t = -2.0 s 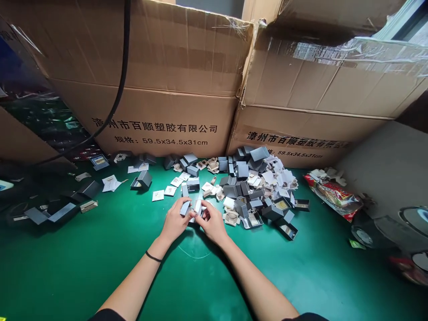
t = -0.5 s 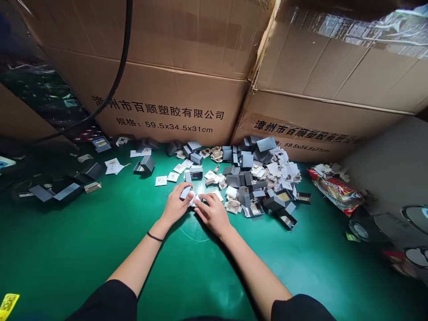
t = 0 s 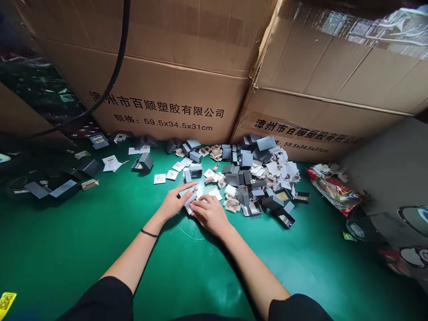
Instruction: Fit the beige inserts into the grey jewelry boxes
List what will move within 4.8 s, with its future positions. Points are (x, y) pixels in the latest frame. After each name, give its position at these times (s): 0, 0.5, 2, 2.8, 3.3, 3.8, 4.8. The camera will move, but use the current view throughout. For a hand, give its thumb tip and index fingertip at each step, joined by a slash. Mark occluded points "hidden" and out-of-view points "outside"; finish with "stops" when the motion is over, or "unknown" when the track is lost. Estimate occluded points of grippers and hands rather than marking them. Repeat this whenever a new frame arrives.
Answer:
grey jewelry box: (187, 198) (188, 200) (193, 198) (196, 195) stops
pale box insert: (191, 205) (190, 207) (200, 199) (205, 201) (204, 202) (204, 203) hidden
left hand: (194, 192)/(197, 185) (194, 194)/(199, 189) (200, 207)/(200, 189) stops
right hand: (192, 213)/(188, 207) (190, 213)/(190, 212) (201, 212)/(199, 206) (200, 206)/(199, 198) (198, 207)/(198, 202) stops

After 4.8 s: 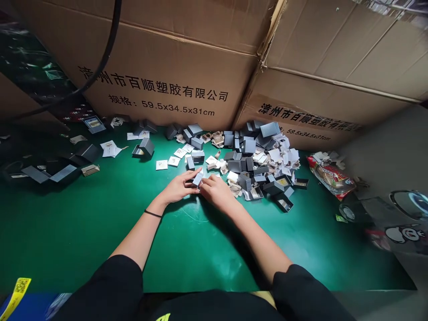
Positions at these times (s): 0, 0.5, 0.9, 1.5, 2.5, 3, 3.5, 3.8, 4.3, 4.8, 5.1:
grey jewelry box: (197, 180) (196, 178) (201, 181) (206, 185) (215, 185) (215, 184) (216, 184) (216, 184) (209, 179) (210, 179) (215, 186)
left hand: (200, 191)/(202, 170) (200, 189)/(201, 168) (202, 186)/(203, 168) (213, 187)/(210, 180) (211, 193)/(214, 175) (211, 195)/(213, 176) (207, 191)/(218, 182) (208, 192)/(215, 183) (203, 187)/(209, 177) (204, 189)/(214, 178) (205, 191)/(217, 183)
right hand: (200, 191)/(199, 190) (195, 196)/(195, 185) (207, 182)/(204, 183) (213, 186)/(212, 185) (212, 191)/(211, 180) (211, 195)/(211, 185) (212, 195)/(209, 183) (215, 200)/(210, 183) (210, 183)/(210, 177) (215, 170)/(207, 176) (205, 187)/(204, 185)

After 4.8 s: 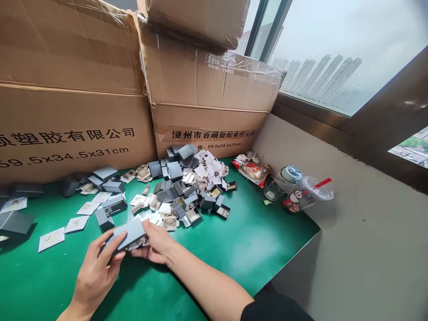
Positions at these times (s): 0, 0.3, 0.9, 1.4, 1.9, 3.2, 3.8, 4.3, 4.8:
grey jewelry box: (130, 234) (136, 239) (198, 169) (192, 174) hidden hidden hidden hidden hidden
grey jewelry box: (15, 225) (15, 225) (15, 225) (15, 225) (15, 225) (56, 253) (74, 237) (55, 255) (35, 258)
left hand: (122, 250)/(128, 233) (123, 253)/(134, 236) (194, 179)/(197, 169) (132, 214)/(131, 221) outside outside/(58, 223) (52, 231)/(76, 227) (47, 236)/(73, 237) (26, 241)/(56, 237)
right hand: (136, 219)/(128, 229) (117, 250)/(122, 246) (204, 174)/(202, 165) (191, 180)/(187, 172) (87, 242)/(116, 249) (82, 247)/(92, 239) (94, 241)/(98, 225) (117, 230)/(101, 229) (121, 221)/(112, 217)

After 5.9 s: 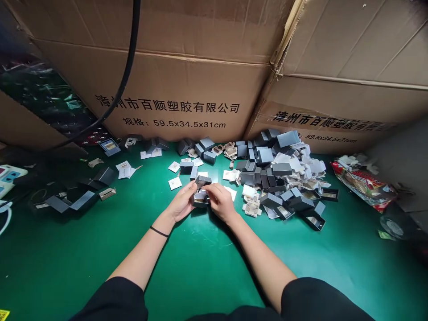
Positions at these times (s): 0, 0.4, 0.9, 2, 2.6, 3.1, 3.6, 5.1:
grey jewelry box: (201, 192) (203, 194) (205, 194) (204, 192) (203, 191) (197, 191) (181, 182) (200, 187)
beige box insert: (201, 194) (201, 196) (203, 197) (201, 194) (197, 193) (194, 191) (181, 183) hidden
white square lid liner: hidden hidden hidden (197, 162) (197, 162) (197, 162) (196, 163) (198, 184)
left hand: (200, 185)/(202, 184) (201, 186)/(206, 183) (205, 193)/(208, 184) (201, 189)/(202, 176) (201, 188)/(203, 175) (194, 188)/(198, 176) (177, 180)/(183, 170) (193, 184)/(197, 176)
right hand: (210, 191)/(202, 190) (207, 191)/(202, 190) (208, 190)/(204, 190) (203, 191)/(206, 194) (202, 191)/(204, 192) (201, 191)/(200, 189) (203, 165)/(199, 163) (209, 182)/(200, 177)

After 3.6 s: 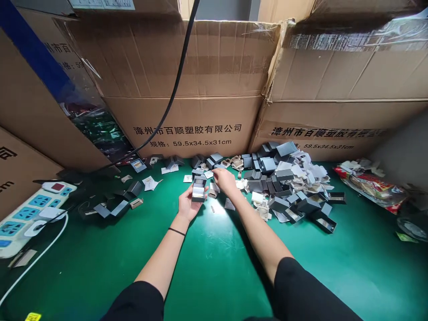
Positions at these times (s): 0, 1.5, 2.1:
grey jewelry box: (199, 189) (214, 193) (216, 191)
white square lid liner: (209, 174) (212, 191) (213, 188)
left hand: (195, 187)/(199, 179) (209, 190)/(211, 184) (212, 191)/(213, 185)
right hand: (216, 176)/(212, 174) (222, 188)/(214, 184) (220, 189)/(213, 186)

